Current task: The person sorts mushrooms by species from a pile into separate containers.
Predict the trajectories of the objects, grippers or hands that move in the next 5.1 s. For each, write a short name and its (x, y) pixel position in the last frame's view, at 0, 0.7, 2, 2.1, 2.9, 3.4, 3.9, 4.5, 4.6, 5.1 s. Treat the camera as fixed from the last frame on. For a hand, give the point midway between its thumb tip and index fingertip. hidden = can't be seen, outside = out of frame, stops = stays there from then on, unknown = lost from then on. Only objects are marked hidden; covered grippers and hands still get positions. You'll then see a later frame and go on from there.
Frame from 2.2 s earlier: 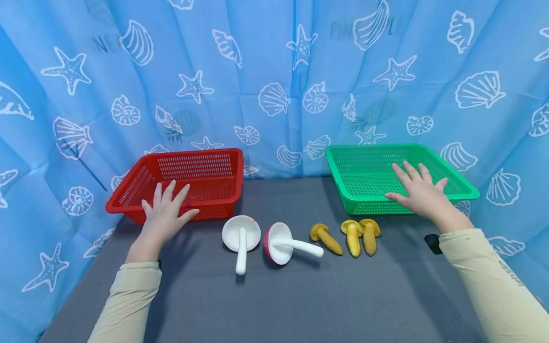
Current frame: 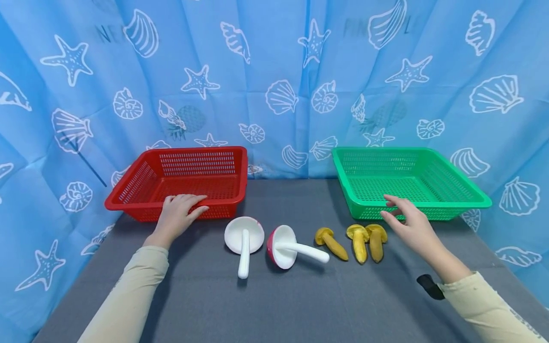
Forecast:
red-capped mushroom with white stem: (293, 247) (293, 247) (293, 247) (293, 247) (293, 247) (292, 247) (290, 248) (291, 235) (291, 233) (287, 213)
right hand: (388, 204) (369, 212) (337, 232) (336, 232) (322, 241) (316, 249) (314, 249) (316, 237) (316, 233) (313, 216)

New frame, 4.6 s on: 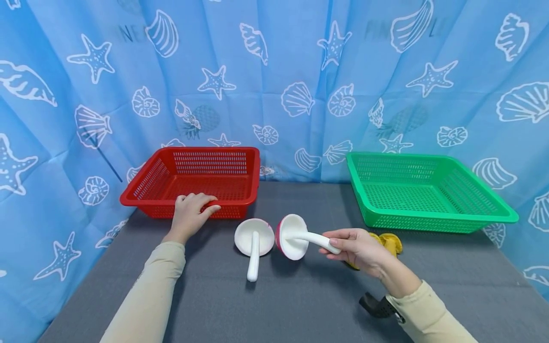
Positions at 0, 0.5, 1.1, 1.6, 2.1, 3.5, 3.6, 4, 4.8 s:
red-capped mushroom with white stem: (302, 237) (299, 217) (287, 196) (276, 187) (267, 181) (237, 171) (235, 170) (229, 170) (224, 179)
right hand: (328, 240) (326, 222) (315, 201) (304, 192) (295, 187) (261, 175) (259, 174) (250, 173) (240, 178)

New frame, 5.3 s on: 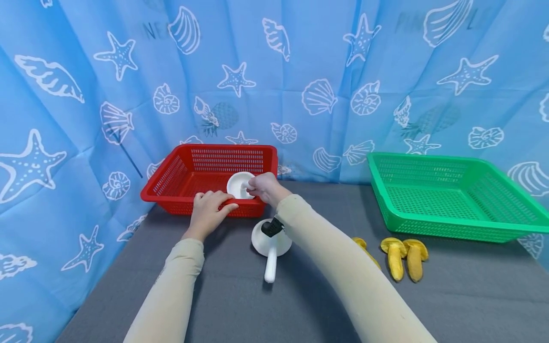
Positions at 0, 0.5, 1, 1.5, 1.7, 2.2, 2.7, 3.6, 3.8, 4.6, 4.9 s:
right hand: (255, 181) (261, 180) (276, 182) (293, 193) (298, 197) (303, 211) (304, 222) (300, 239) (298, 243) (287, 257) (279, 261)

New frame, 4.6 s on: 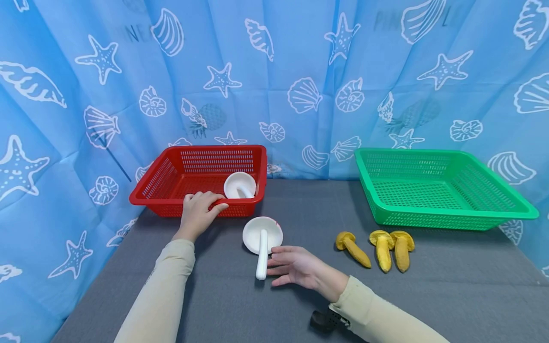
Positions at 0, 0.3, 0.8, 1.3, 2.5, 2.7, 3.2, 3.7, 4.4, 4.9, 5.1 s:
red-capped mushroom with white stem: (262, 244) (262, 244) (263, 244) (262, 244) (264, 227) (264, 219) (264, 204) (264, 189) (260, 177) (259, 173) (256, 171)
right hand: (277, 254) (269, 258) (264, 257) (267, 254) (270, 238) (270, 231) (270, 214) (270, 200) (266, 187) (263, 182) (261, 182)

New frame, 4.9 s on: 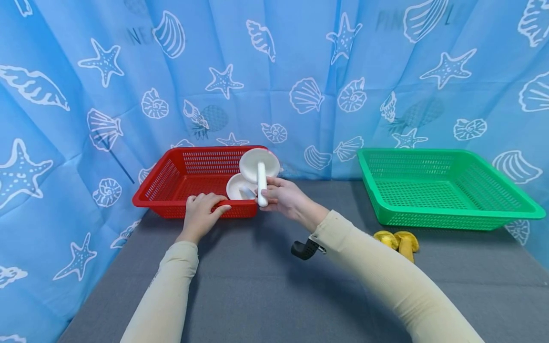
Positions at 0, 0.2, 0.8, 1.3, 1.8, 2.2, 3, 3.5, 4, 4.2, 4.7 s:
red-capped mushroom with white stem: (261, 173) (258, 172) (250, 168) (250, 165) (251, 160) (248, 161) (247, 167) stops
right hand: (266, 183) (263, 182) (257, 176) (255, 171) (257, 169) (257, 173) (270, 175) (286, 178) (313, 187) (327, 191) (357, 196)

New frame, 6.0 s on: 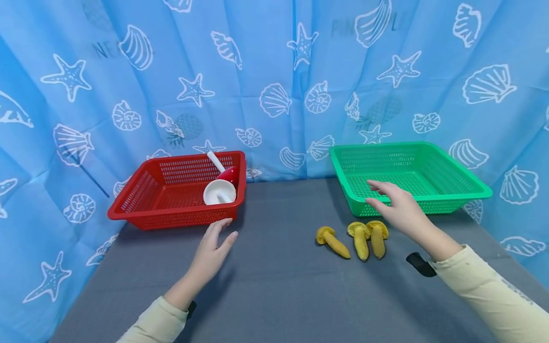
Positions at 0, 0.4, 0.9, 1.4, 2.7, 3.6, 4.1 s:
left hand: (240, 226) (255, 230) (266, 235) (276, 241) (316, 245) (332, 249) (338, 247)
right hand: (372, 191) (384, 193) (392, 198) stops

